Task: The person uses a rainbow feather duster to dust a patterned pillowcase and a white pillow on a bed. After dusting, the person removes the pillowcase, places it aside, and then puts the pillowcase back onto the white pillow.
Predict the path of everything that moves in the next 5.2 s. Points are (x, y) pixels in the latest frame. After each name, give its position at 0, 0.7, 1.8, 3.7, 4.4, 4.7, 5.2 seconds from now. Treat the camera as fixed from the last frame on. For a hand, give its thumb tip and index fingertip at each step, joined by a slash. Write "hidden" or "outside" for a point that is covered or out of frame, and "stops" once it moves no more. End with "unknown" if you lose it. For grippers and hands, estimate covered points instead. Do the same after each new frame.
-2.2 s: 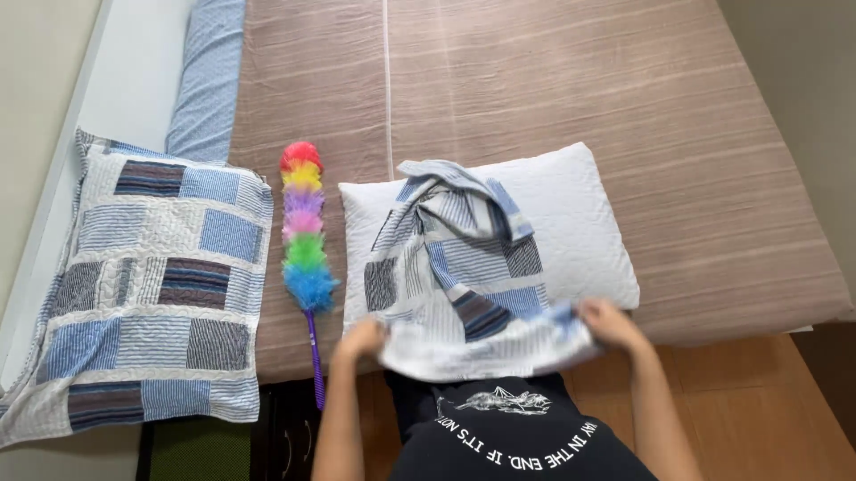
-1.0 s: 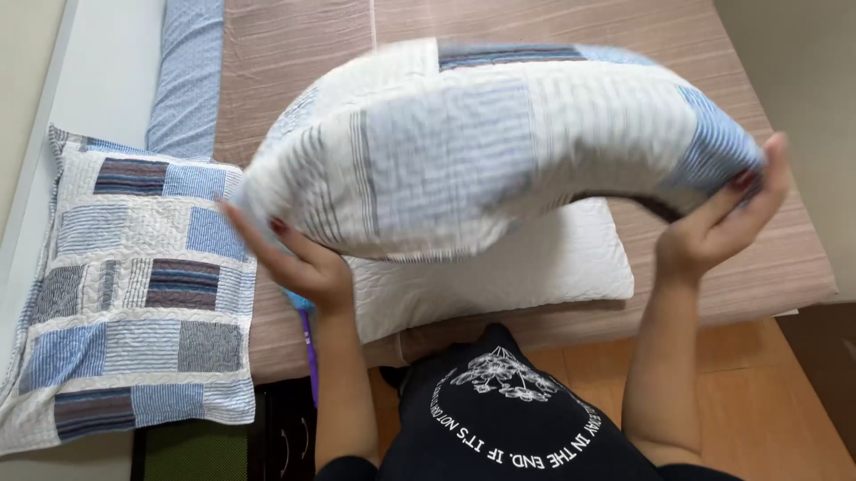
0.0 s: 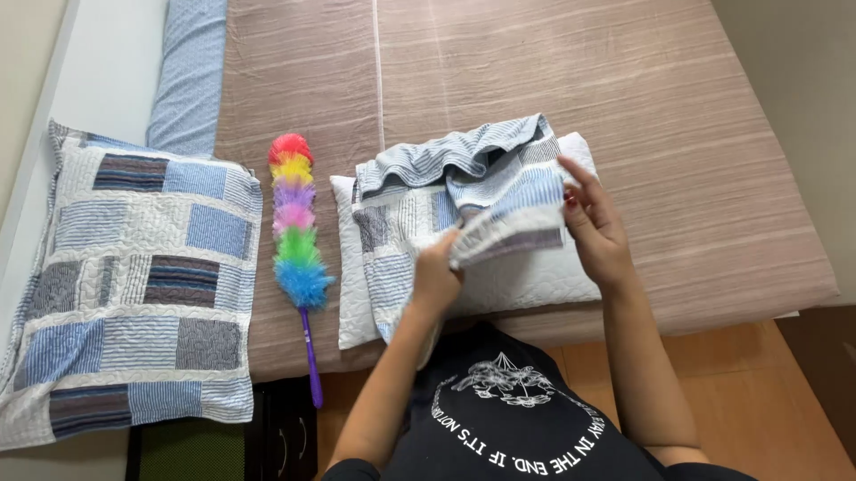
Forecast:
blue patchwork and striped pillowcase: (455, 214) (496, 267) (486, 215) hidden (266, 272) (309, 245) (340, 252)
white quilted pillow: (508, 274) (508, 274) (508, 274) (468, 223) (474, 247) (481, 253) (510, 241)
left hand: (460, 261)/(467, 227) (488, 335)/(477, 295) (475, 294)/(398, 273) unknown
right hand: (560, 205)/(553, 171) (494, 225)/(483, 212) (455, 268)/(443, 253) (389, 191)/(402, 200) (502, 223)/(496, 224) (478, 253)/(472, 252) (404, 278)/(410, 233)

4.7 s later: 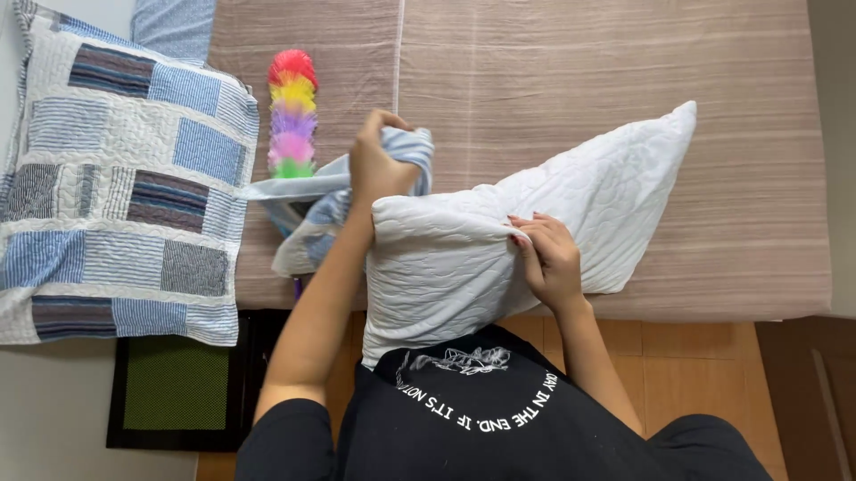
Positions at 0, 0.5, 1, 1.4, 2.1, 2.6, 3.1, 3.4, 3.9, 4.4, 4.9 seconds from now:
blue patchwork and striped pillowcase: (334, 194) (365, 205) (367, 230) (370, 216) (403, 200) (350, 209) (353, 203) (358, 203) (346, 173) (320, 221) (300, 209)
white quilted pillow: (522, 234) (557, 227) (544, 237) (552, 227) (547, 228) (509, 216) (493, 216) (492, 223) (473, 243) (480, 244) (440, 245)
left hand: (416, 138)/(397, 127) (447, 185)/(420, 169) (465, 210)/(448, 195) (437, 227)/(441, 208) (384, 286)/(357, 261) (373, 281)/(370, 283) (370, 274)/(366, 276) (366, 263)/(360, 260) (369, 270)/(365, 261) (349, 296)/(341, 294) (296, 277)/(288, 264)
right hand: (518, 233)/(512, 231) (434, 247)/(449, 199) (443, 235)/(445, 221) (456, 189)/(455, 192) (485, 158)/(486, 172) (400, 334)/(387, 301) (411, 292)/(394, 278) (415, 243)/(417, 244) (445, 224)/(447, 252) (368, 199)/(379, 218) (324, 333)/(305, 290)

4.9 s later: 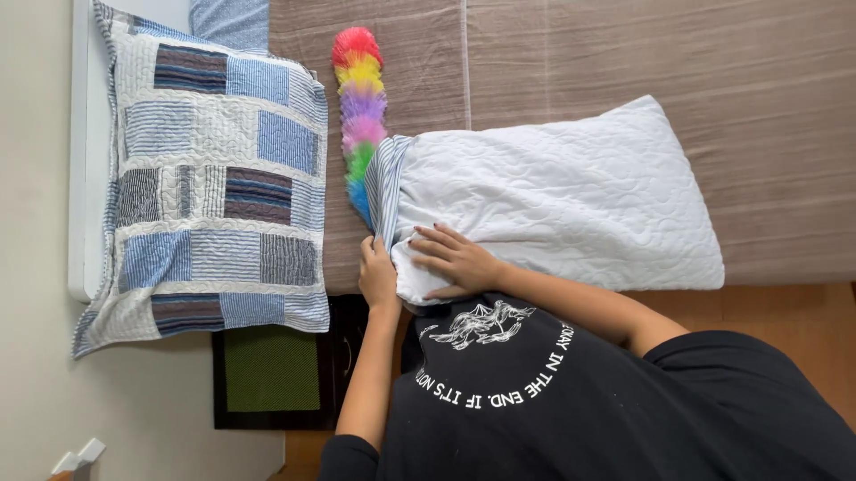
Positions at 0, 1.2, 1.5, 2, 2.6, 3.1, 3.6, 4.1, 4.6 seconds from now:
blue patchwork and striped pillowcase: (385, 187) (401, 201) (399, 201) (395, 198) (385, 216) (388, 205) (368, 107) (360, 108) (366, 136)
white quilted pillow: (555, 207) (571, 211) (572, 211) (567, 206) (550, 217) (552, 209) (578, 157) (569, 196) (560, 204)
left hand: (386, 253)/(378, 241) (434, 276)/(425, 240) (428, 259)/(429, 236) (418, 247)/(411, 220) (405, 272)/(381, 248) (407, 272)/(389, 239) (389, 222)/(367, 179) (365, 153)/(352, 136) (353, 188)/(352, 185)
right hand: (429, 303)/(408, 263) (459, 266)/(446, 245) (437, 256)/(433, 241) (426, 262)/(413, 236) (499, 160)/(521, 141) (535, 139)/(534, 148) (568, 191)/(567, 190) (488, 271)/(492, 258) (398, 236)/(386, 183)

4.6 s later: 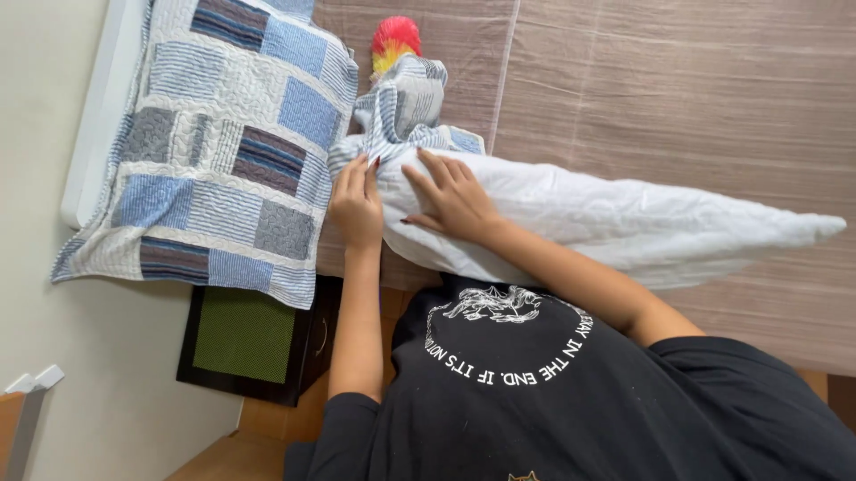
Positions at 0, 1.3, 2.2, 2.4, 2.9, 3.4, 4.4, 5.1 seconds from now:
blue patchwork and striped pillowcase: (395, 118) (387, 164) (382, 155) (373, 165) (380, 155) (375, 173) (362, 191) (358, 190)
white quilted pillow: (575, 220) (584, 213) (592, 222) (576, 221) (568, 192) (530, 186) (527, 196) (531, 253)
left hand: (371, 166)/(370, 163) (444, 226)/(435, 235) (407, 208)/(373, 208) (369, 238)/(339, 234) (379, 249)/(357, 230) (395, 252)/(383, 244) (375, 283)/(366, 289) (356, 267)/(338, 274)
right hand: (406, 222)/(406, 168) (430, 173)/(430, 160) (418, 199)/(417, 183) (412, 201)/(414, 178) (418, 182)/(425, 131) (441, 186)/(449, 152) (491, 272)/(468, 260) (395, 317)/(371, 274)

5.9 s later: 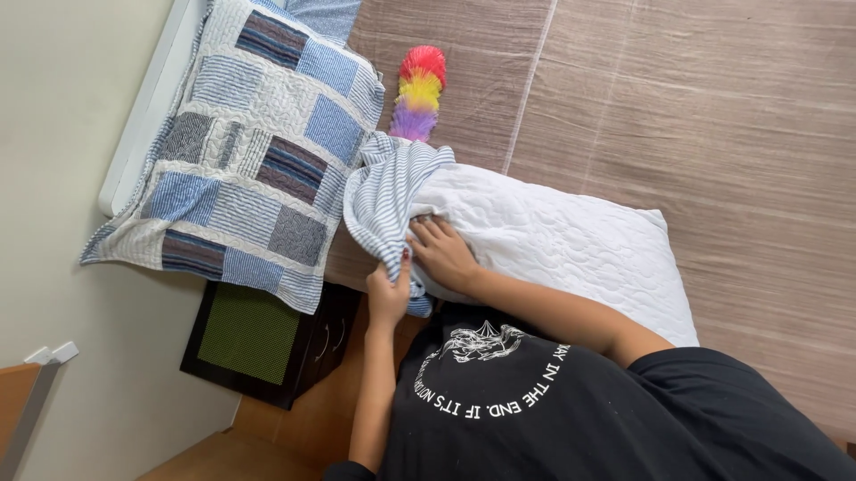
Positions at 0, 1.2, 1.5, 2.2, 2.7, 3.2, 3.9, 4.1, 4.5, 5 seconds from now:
blue patchwork and striped pillowcase: (384, 198) (388, 213) (379, 193) (360, 197) (350, 191) (330, 232) (336, 244) (342, 247) (391, 236) (387, 195)
white quilted pillow: (551, 254) (539, 259) (536, 244) (534, 223) (560, 240) (572, 281) (574, 289) (580, 290) (610, 321) (587, 289)
left hand: (408, 258)/(408, 261) (434, 273)/(401, 288) (419, 272)/(403, 282) (362, 236)/(322, 233) (389, 200)/(389, 207) (396, 228)/(374, 218) (419, 241)/(400, 239) (445, 239)/(432, 240) (507, 295)/(488, 290) (422, 255)/(392, 242)
right hand: (416, 255)/(405, 232) (525, 194)/(531, 198) (530, 178)/(530, 183) (492, 281)/(496, 271) (467, 278)/(464, 266) (412, 299)/(414, 238) (421, 309)/(413, 258) (429, 302)/(421, 277) (445, 272)/(448, 268) (430, 243)/(437, 230)

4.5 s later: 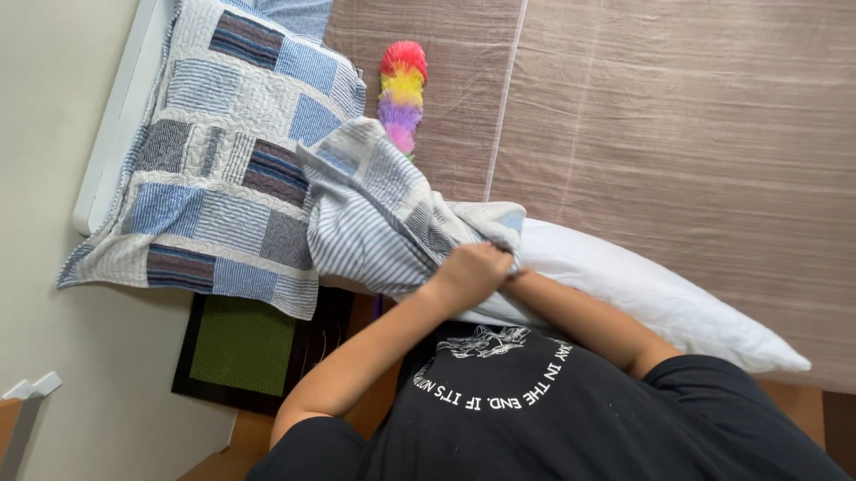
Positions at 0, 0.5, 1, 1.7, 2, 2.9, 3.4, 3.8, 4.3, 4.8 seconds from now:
blue patchwork and striped pillowcase: (388, 214) (379, 171) (378, 177) (381, 237) (376, 197) (394, 205) (407, 178) (387, 161) (392, 158) (405, 157)
white quilted pillow: (609, 287) (586, 256) (592, 266) (608, 257) (582, 216) (604, 225) (577, 199) (539, 156) (539, 156) (558, 160)
left hand: (511, 266)/(492, 262) (423, 231)/(390, 218) (402, 236)/(398, 239) (507, 271)/(496, 283) (438, 212)/(426, 218) (506, 245)/(493, 258) (426, 238)/(420, 239) (418, 262)/(412, 270) (439, 218)/(432, 238) (454, 238)/(442, 264)
right hand: (443, 250)/(445, 245) (428, 219)/(433, 205) (427, 250)/(428, 209) (447, 229)/(441, 208) (438, 217)/(435, 202) (438, 223)/(430, 205) (476, 175)/(466, 157) (524, 208)/(522, 201) (490, 252)/(483, 258) (489, 208)/(484, 232)

